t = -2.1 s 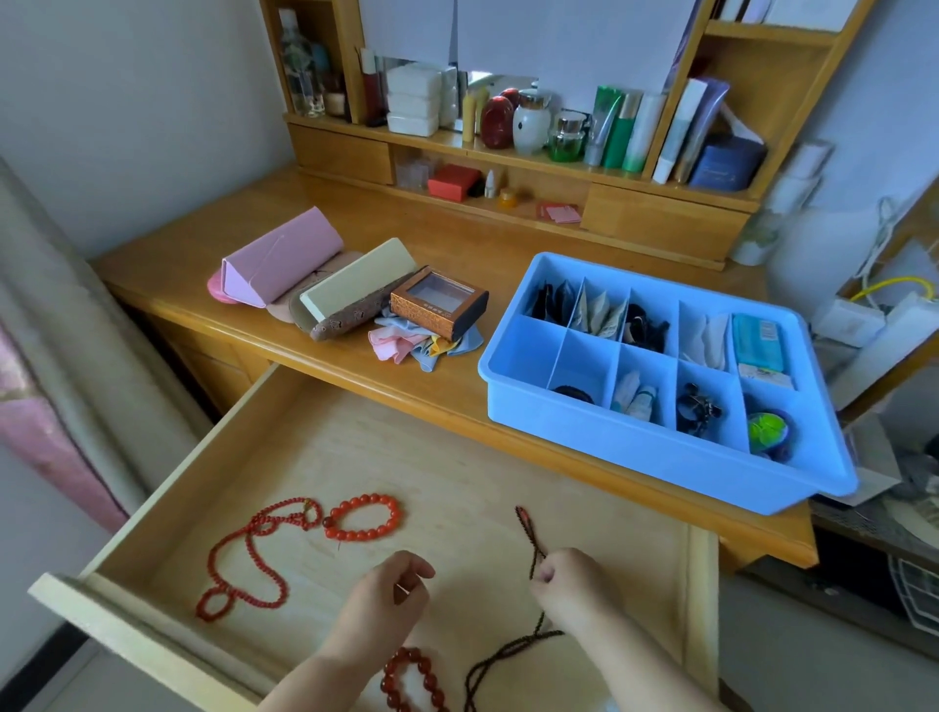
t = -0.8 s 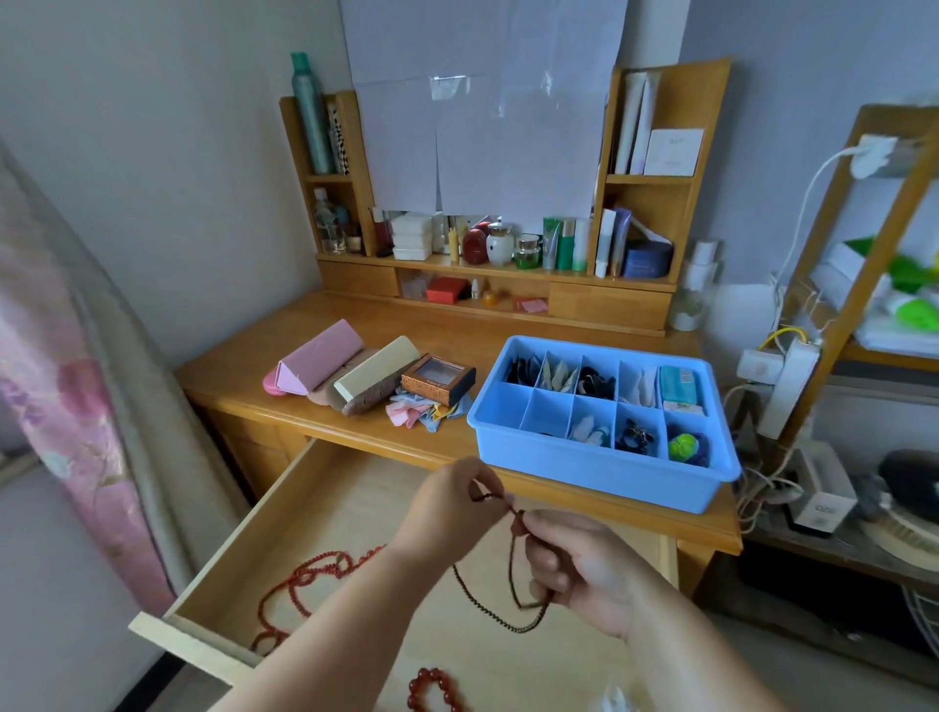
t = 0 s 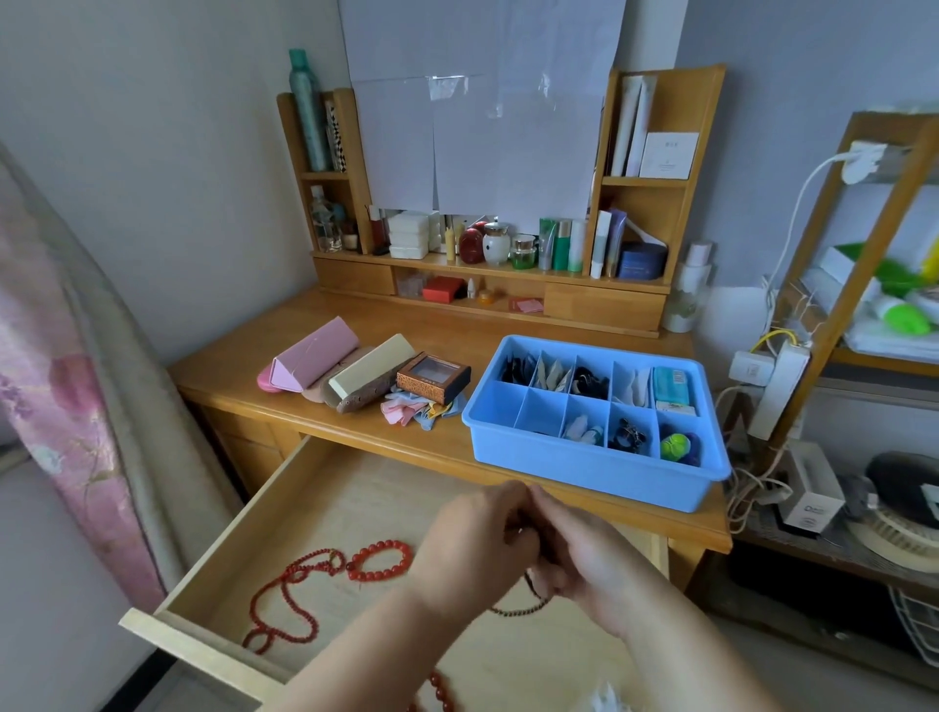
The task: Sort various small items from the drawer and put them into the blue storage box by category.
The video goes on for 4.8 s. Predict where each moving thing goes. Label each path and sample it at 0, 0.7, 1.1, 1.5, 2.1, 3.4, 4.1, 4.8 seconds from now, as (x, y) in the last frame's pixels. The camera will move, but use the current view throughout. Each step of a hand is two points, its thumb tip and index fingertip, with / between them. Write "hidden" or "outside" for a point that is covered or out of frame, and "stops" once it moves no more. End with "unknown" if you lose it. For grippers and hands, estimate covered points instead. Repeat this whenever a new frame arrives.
dark brown bead necklace: (528, 575) (550, 531) (533, 536) (536, 539) (529, 523) (537, 431) stops
left hand: (522, 529)/(539, 530) (524, 573)/(531, 570) (529, 522)/(532, 536) (520, 536)/(512, 511) (502, 532)/(494, 506) (420, 596)/(429, 582) (405, 627)/(416, 611) (370, 556)/(364, 580)
right hand: (523, 491)/(499, 527) (554, 492)/(538, 491) (522, 550)/(500, 527) (534, 538)/(534, 527) (537, 512)/(534, 494) (543, 405)/(527, 406) (483, 681)/(475, 672) (487, 636)/(479, 625)

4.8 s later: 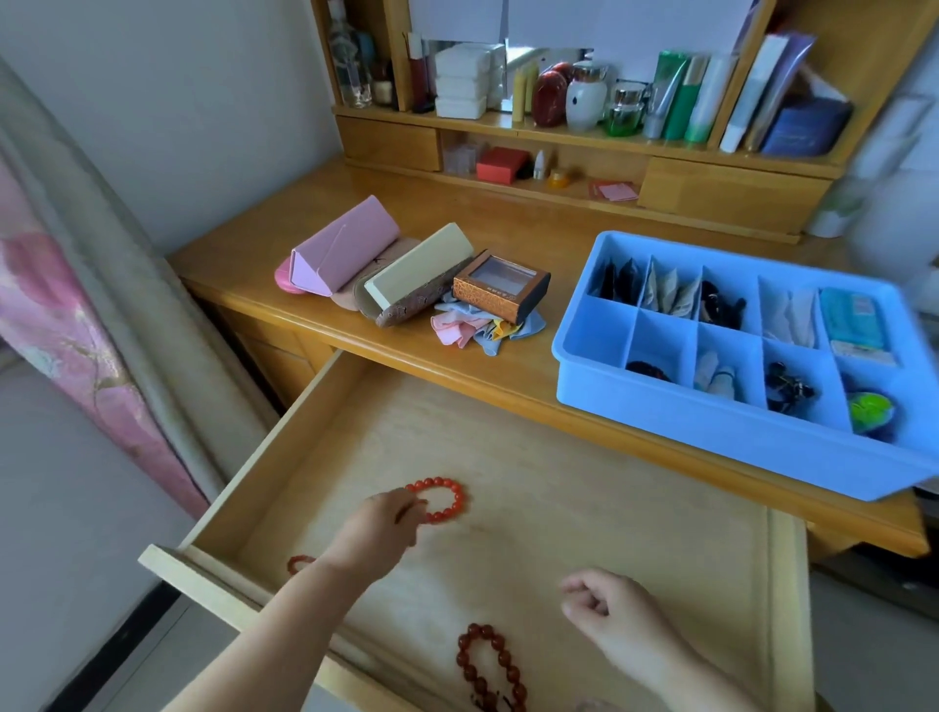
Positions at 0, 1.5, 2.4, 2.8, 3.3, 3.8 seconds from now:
long red bead necklace: (301, 564) (629, 582) (674, 593) (679, 559) (679, 636) (663, 556)
left hand: (420, 502)/(415, 530) (522, 470)/(507, 502) (574, 509)/(532, 525) (569, 550)/(592, 554) (670, 573)/(685, 533) (615, 526)/(612, 490)
right hand: (562, 609)/(553, 594) (704, 533)/(700, 560) (706, 532)/(710, 561) (724, 494)/(666, 463) (672, 591)/(614, 558) (688, 562)/(698, 550)

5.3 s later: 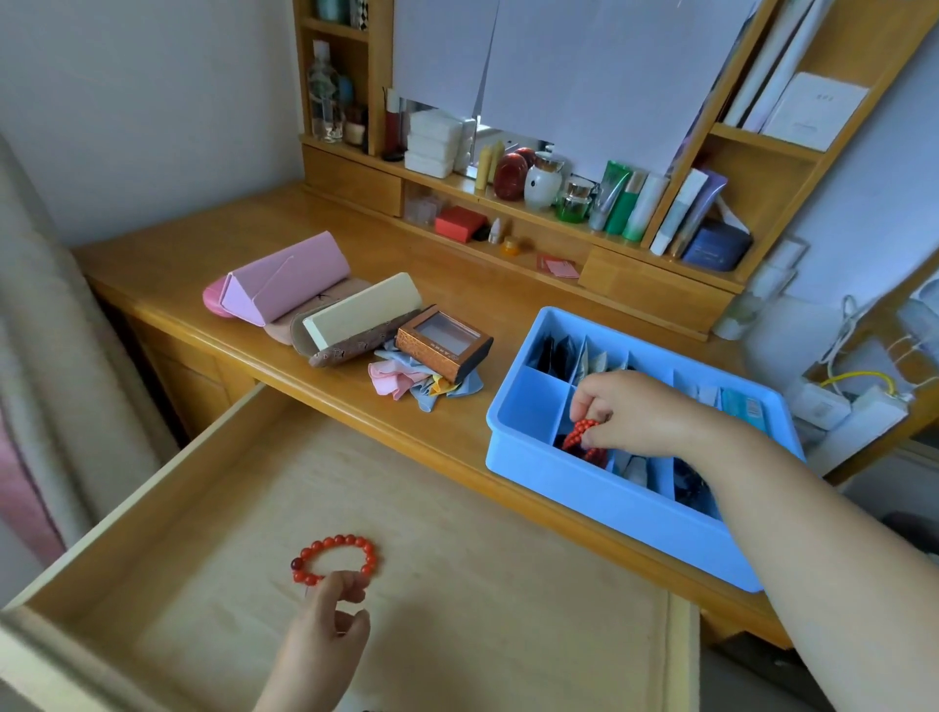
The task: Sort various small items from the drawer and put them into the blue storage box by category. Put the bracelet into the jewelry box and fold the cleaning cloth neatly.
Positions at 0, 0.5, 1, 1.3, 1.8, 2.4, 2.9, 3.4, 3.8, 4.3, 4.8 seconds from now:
dark red large-bead bracelet: outside outside outside outside outside outside outside outside (391, 665) (394, 676) (394, 676)
clear bag of white floss picks: outside outside outside outside (591, 411) (577, 407) (565, 403) stops
blue divided storage box: (646, 443) (646, 443) (646, 443) (646, 443) (646, 443) (646, 443) (646, 443) (646, 443) (646, 443) (663, 443) (659, 420)
left hand: (360, 625)/(373, 593) (362, 626)/(381, 610) (417, 650)/(437, 645) (422, 661)/(444, 658) (389, 631)/(409, 622) (385, 623)/(403, 616) (420, 682)/(437, 679) outside/(367, 700) (365, 655)/(362, 647) (432, 387)/(438, 335) (410, 360)/(446, 346)
right hand: (580, 438)/(573, 424) (604, 428)/(592, 417) outside outside (609, 399)/(613, 384) (512, 401)/(533, 448) (519, 619)/(537, 632) outside (490, 703)/(487, 699) (582, 467)/(585, 455) (582, 449)/(585, 448)

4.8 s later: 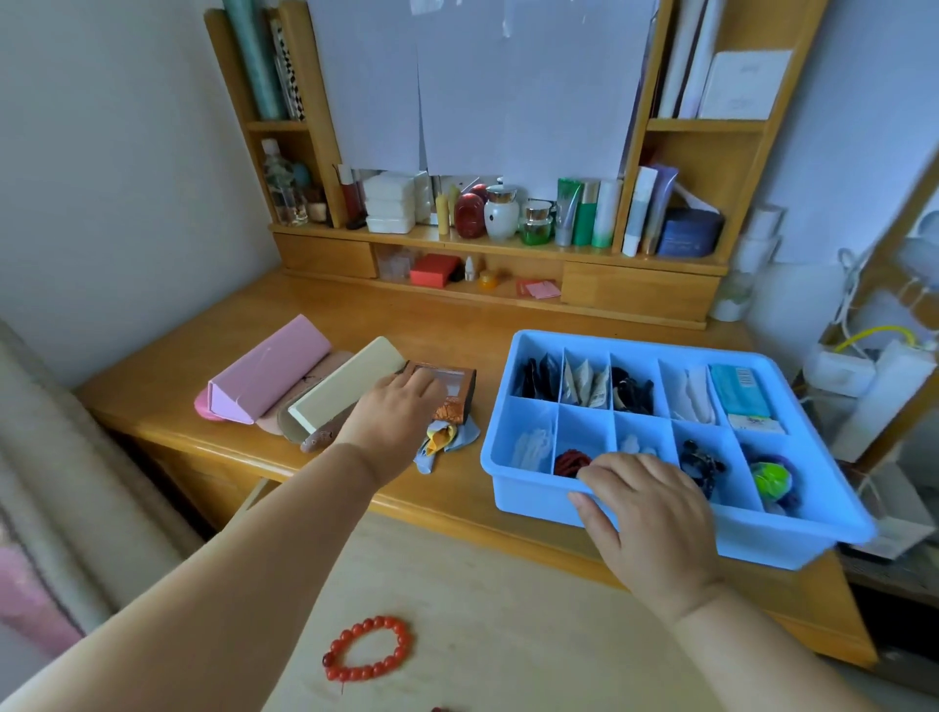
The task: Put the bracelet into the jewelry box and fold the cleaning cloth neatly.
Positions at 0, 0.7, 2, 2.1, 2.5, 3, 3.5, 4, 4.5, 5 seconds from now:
blue divided storage box: (657, 436) (647, 411) (639, 390) stops
brown jewelry box with window lid: (442, 391) (448, 370) outside outside outside outside outside outside outside outside
left hand: (398, 426)/(430, 404) (440, 414)/(446, 340) outside/(601, 690) outside/(606, 685) outside (557, 670)/(565, 621) outside outside outside outside
right hand: (580, 487)/(586, 483) (586, 460)/(591, 462) outside outside outside outside/(614, 706) outside outside outside outside

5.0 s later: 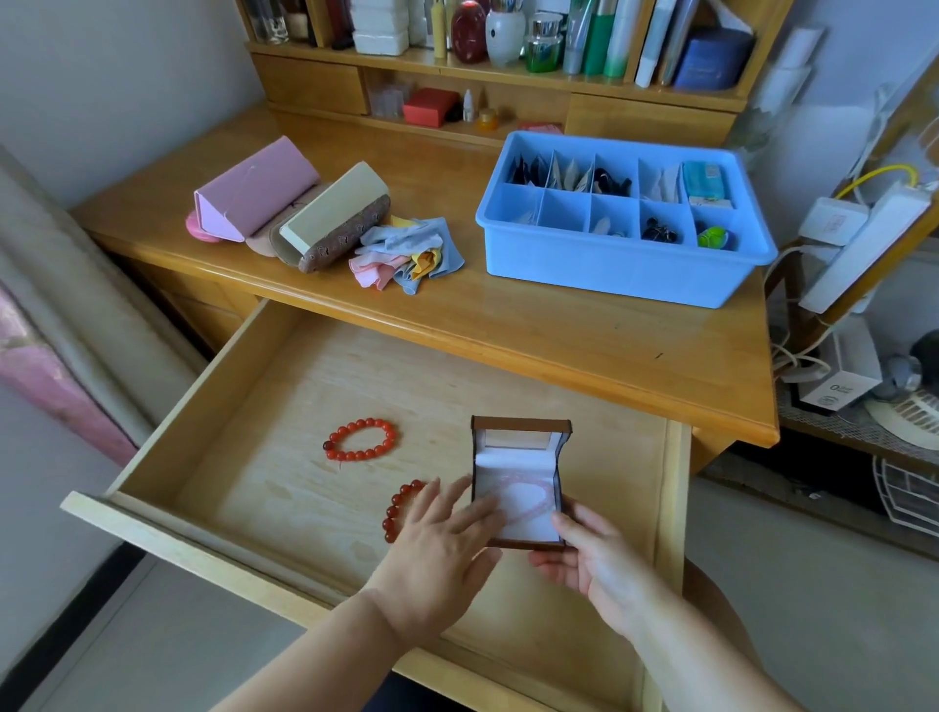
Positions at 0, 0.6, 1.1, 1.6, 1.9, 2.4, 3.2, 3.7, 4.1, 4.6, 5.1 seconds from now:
orange-red bead bracelet: (361, 439) (361, 439) (361, 439) (361, 439) (370, 437) (481, 495) (540, 511) (521, 497) (506, 492) (506, 490) (531, 477)
dark red large-bead bracelet: (402, 509) (430, 495) (514, 519) (511, 520) (514, 510) (515, 517) (517, 516) (518, 516) (505, 512) (504, 510) (545, 499)
brown jewelry box with window lid: (518, 487) (524, 497) (511, 502) (508, 500) (514, 497) (512, 496) (518, 485) (512, 479) (507, 480) (497, 474) (532, 462)
left hand: (492, 542)/(499, 522) (438, 499)/(433, 518) (499, 500)/(492, 523) (440, 489)/(445, 489) (380, 465)/(367, 444) (479, 474)/(492, 484) (535, 538)/(542, 479) (517, 511)/(515, 476) (456, 449)/(482, 470) (472, 446)/(482, 464) (535, 489)/(505, 447)
right hand: (544, 518)/(534, 500) (548, 529)/(559, 513) (535, 533)/(523, 520) (535, 534)/(533, 511) (539, 534)/(553, 508) (537, 526)/(531, 515) (548, 522)/(528, 504) (550, 509)/(528, 494) (533, 497)/(517, 489) (531, 485)/(512, 486) (573, 439)/(506, 460)

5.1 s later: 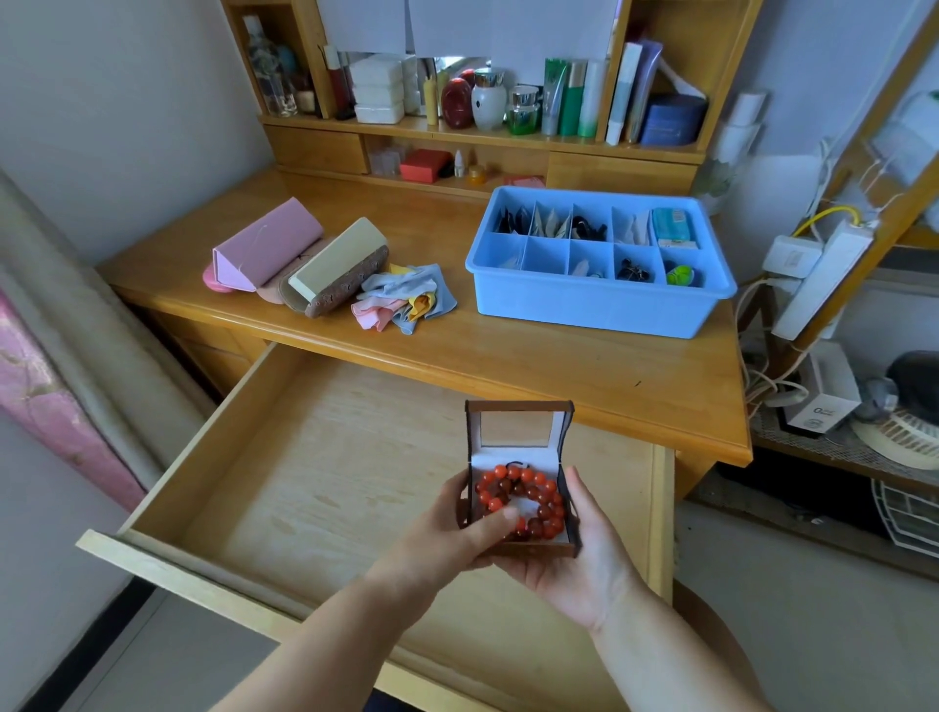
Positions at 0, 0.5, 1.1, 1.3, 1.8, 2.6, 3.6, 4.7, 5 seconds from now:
orange-red bead bracelet: (519, 499) (509, 496) (533, 505) (536, 513) hidden hidden hidden hidden hidden
brown jewelry box with window lid: (519, 484) (504, 482) (536, 501) (537, 512) (534, 496) (619, 360) (626, 342) stops
bunch of blue and yellow cleaning cloths: (408, 295) (408, 295) (408, 295) (408, 295) (408, 295) (408, 295) (408, 295) (412, 454) (400, 456)
pink cleaning cloth: (371, 314) (371, 314) (371, 314) (371, 314) (371, 314) (371, 314) (371, 314) (442, 499) (468, 485)
left hand: (521, 509)/(496, 472) (453, 430)/(448, 409) (523, 442)/(535, 427) (525, 473)/(526, 444) (545, 559)/(511, 413) (610, 393)/(600, 321) (433, 324)/(412, 263) (377, 472)/(366, 453) (469, 481)/(458, 492)
right hand: (558, 463)/(496, 485) (550, 452)/(475, 474) (566, 461)/(483, 484) (566, 465)/(486, 492) (575, 446)/(493, 477) (640, 362)/(662, 329) (485, 368)/(475, 352) (504, 495)/(494, 497) (495, 480)/(488, 484)

